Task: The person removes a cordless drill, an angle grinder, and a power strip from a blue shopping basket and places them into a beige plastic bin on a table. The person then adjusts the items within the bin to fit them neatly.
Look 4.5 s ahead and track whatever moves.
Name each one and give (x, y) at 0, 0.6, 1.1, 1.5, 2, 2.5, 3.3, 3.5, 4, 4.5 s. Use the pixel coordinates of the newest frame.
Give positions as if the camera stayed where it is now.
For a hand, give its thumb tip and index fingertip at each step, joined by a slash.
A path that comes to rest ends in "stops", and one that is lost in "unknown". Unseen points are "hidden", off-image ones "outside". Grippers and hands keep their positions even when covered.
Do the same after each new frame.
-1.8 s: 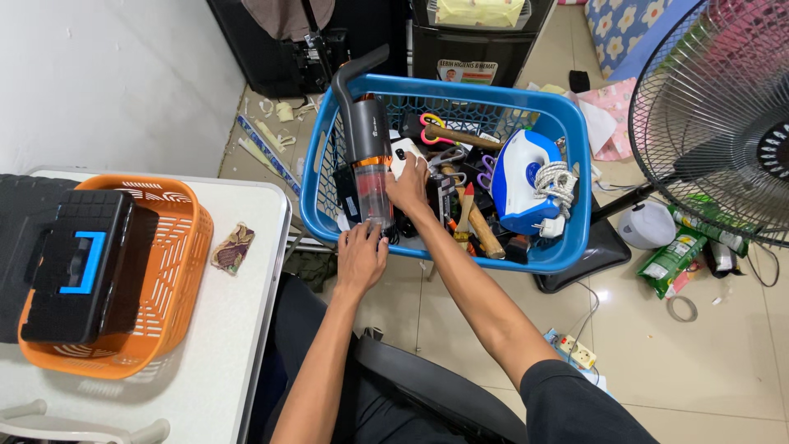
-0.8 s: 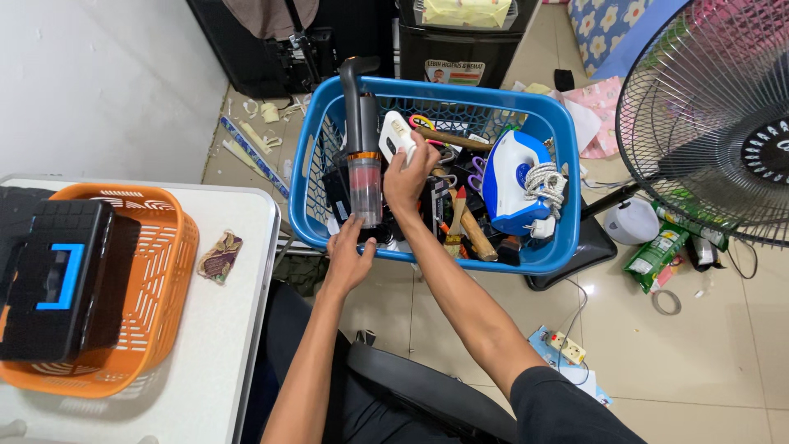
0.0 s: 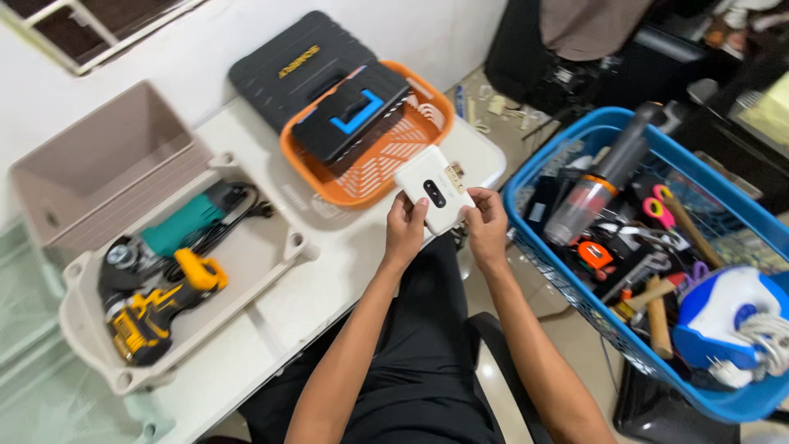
white boxy power strip: (433, 190) (255, 252) (186, 265) (199, 259) (207, 261) (212, 263) (209, 259) (209, 258) stops
left hand: (424, 200)/(420, 186) (228, 249)/(224, 232) (179, 268)/(184, 257) (173, 278)/(159, 267) (200, 277)/(165, 259) stops
right hand: (465, 206)/(468, 192) (296, 222)/(291, 207) (230, 282)/(194, 227) (242, 270)/(214, 221) (245, 274)/(218, 228) (250, 278)/(224, 236) (247, 276)/(221, 230) (247, 273)/(220, 229) (244, 272)/(217, 229) (240, 270)/(215, 225)

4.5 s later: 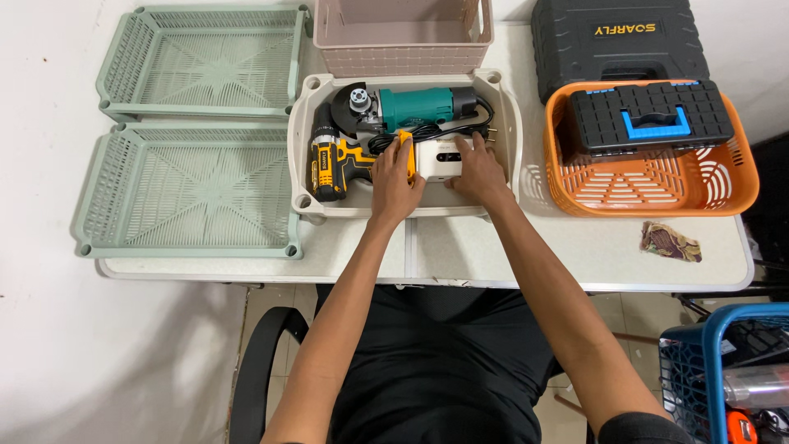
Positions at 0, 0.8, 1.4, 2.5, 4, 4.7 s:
white boxy power strip: (441, 159) (443, 159) (445, 162) (450, 163) stops
left hand: (416, 176)/(406, 139) (417, 176)/(407, 139) (417, 175)/(406, 138) (417, 130)/(421, 124) (453, 187)/(445, 144) (452, 188)/(445, 144)
right hand: (447, 189)/(457, 136) (448, 187)/(460, 136) (449, 193)/(464, 140) (458, 192)/(468, 140) (476, 133)/(474, 120) (453, 137)/(468, 138)

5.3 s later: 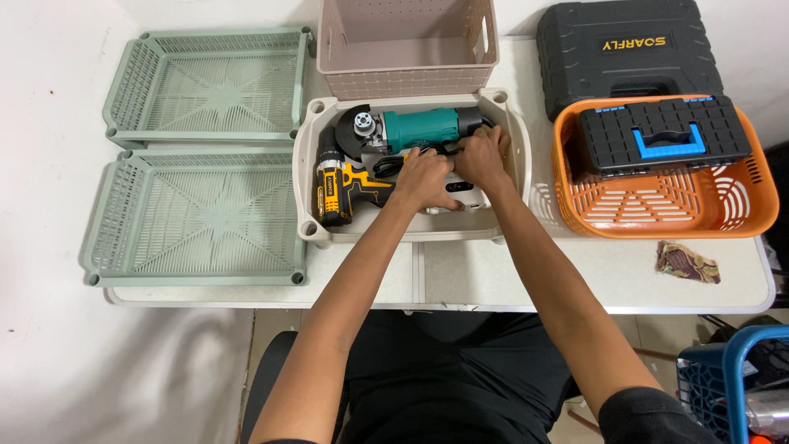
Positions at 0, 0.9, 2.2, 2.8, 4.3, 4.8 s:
left hand: (458, 215)/(443, 178) (461, 214)/(449, 175) (458, 210)/(447, 175) (451, 197)/(442, 136) (456, 195)/(438, 155) (441, 209)/(438, 148)
right hand: (461, 154)/(463, 152) (463, 159)/(458, 147) (476, 146)/(461, 130) (479, 156)/(457, 138) (480, 150)/(469, 143) (473, 157)/(466, 149)

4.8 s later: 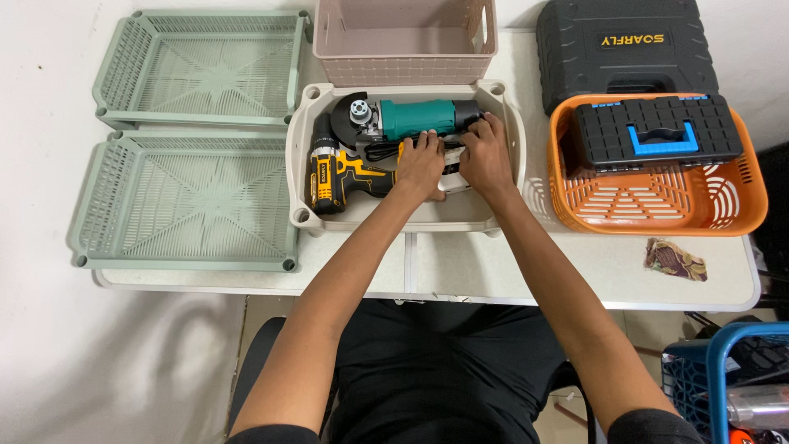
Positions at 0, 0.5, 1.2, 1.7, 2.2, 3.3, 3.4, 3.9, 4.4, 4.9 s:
left hand: (439, 200)/(437, 139) (428, 193)/(447, 139) (431, 192)/(444, 149) (422, 180)/(394, 140) (423, 190)/(395, 142) (352, 207)/(347, 172) (349, 204)/(349, 171) (345, 205)/(347, 173) (355, 203)/(353, 170) (441, 205)/(451, 191)
right hand: (471, 149)/(464, 140) (457, 180)/(460, 150) (458, 167)/(480, 146) (448, 175)/(479, 149) (443, 182)/(477, 148) (442, 201)/(483, 163) (440, 200)/(482, 162) (443, 199)/(482, 160) (438, 201)/(474, 166) (484, 196)/(489, 187)

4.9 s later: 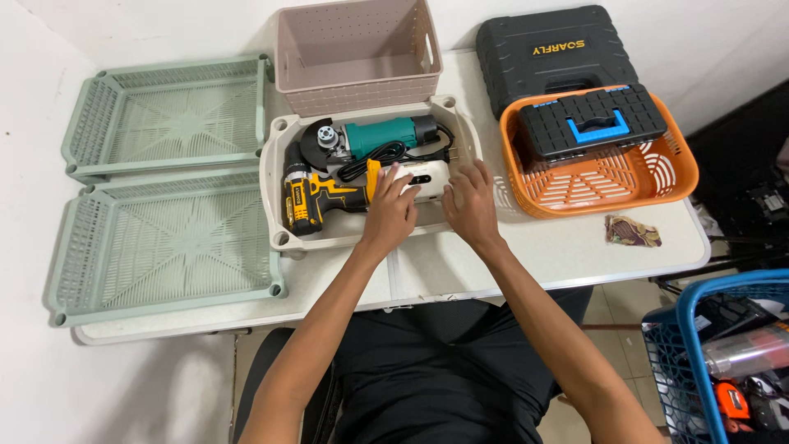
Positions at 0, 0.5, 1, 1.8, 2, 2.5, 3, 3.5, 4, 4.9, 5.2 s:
white boxy power strip: (420, 180) (419, 173) (418, 169) stops
left hand: (409, 202)/(417, 188) (415, 193)/(437, 172) (430, 191)/(432, 171) (548, 279)/(560, 271) (554, 282)/(563, 273) (593, 293)/(605, 269) (634, 316)/(647, 289) outside (756, 347)/(738, 352) outside outside
right hand: (447, 189)/(450, 180) (463, 210)/(461, 195) (462, 209)/(461, 193) (563, 273)/(568, 254) (567, 277)/(571, 257) (608, 300)/(616, 274) (649, 309)/(649, 293) (773, 367)/(744, 330) outside/(783, 348) outside outside

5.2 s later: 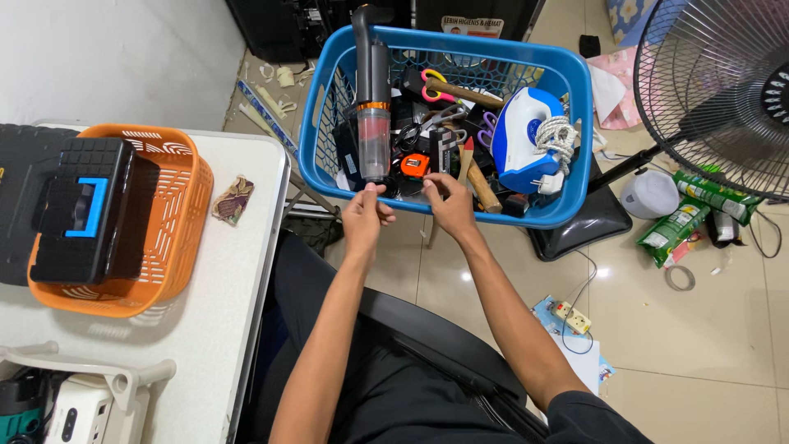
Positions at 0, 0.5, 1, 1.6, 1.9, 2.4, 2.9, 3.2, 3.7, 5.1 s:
wooden-handled claw hammer: (478, 183) (471, 181) (474, 129) (470, 136) (465, 131) (433, 129) (387, 132) (387, 132) (387, 132) hidden
gray handheld vacuum with clear canister: (372, 100) (372, 100) (372, 100) (372, 100) (372, 100) (372, 100) (374, 106) (382, 93) (454, 78) (474, 108)
wooden paintbrush with red tip: (464, 168) (464, 168) (464, 168) (466, 186) (464, 184) (467, 162) (467, 162) (467, 162) hidden hidden
left hand: (372, 189)/(386, 191) (409, 211)/(403, 190) (408, 217)/(404, 193) (409, 220)/(406, 193) (408, 220)/(404, 193) (405, 217)/(403, 191) (358, 211)/(355, 188) (361, 214)/(356, 189) (365, 215)/(358, 188) (370, 219)/(352, 183)
right hand: (427, 183)/(425, 179) (474, 178)/(484, 165) (497, 128)/(488, 133) (486, 167)/(480, 153) (496, 150)/(482, 153) (422, 157)/(431, 147) (358, 175)/(392, 138) (381, 144)/(387, 140) (454, 144)/(454, 131) (417, 167)/(423, 143)

